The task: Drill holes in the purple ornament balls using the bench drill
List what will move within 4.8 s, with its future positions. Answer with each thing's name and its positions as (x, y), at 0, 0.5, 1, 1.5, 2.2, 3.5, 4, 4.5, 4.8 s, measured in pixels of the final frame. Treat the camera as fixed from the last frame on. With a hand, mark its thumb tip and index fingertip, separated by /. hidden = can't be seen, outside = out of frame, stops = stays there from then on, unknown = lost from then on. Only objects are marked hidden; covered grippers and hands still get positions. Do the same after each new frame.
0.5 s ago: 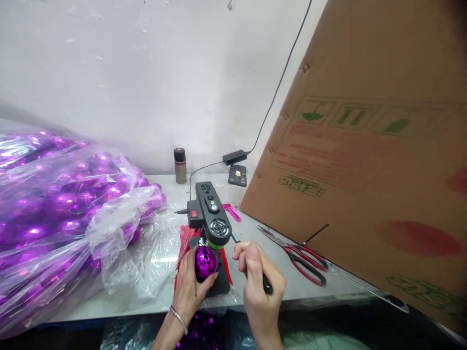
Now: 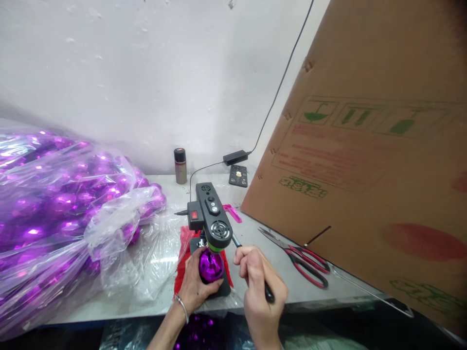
purple faceted ornament ball: (211, 265) (211, 267) (211, 267) (212, 268) (212, 267) (209, 307) hidden hidden hidden
purple faceted ornament ball: hidden hidden hidden hidden hidden hidden hidden (149, 236) (179, 251)
left hand: (217, 280)/(205, 249) (218, 280)/(206, 250) (219, 280)/(206, 251) (218, 280)/(207, 251) (218, 279)/(206, 250) (212, 314)/(207, 292) (145, 244)/(146, 236) (150, 229)/(146, 224) (167, 242)/(178, 242)
right hand: (250, 252)/(242, 282) (250, 264)/(238, 287) (251, 267)/(238, 290) (252, 267)/(238, 290) (253, 269)/(237, 290) (248, 257)/(239, 285) unknown

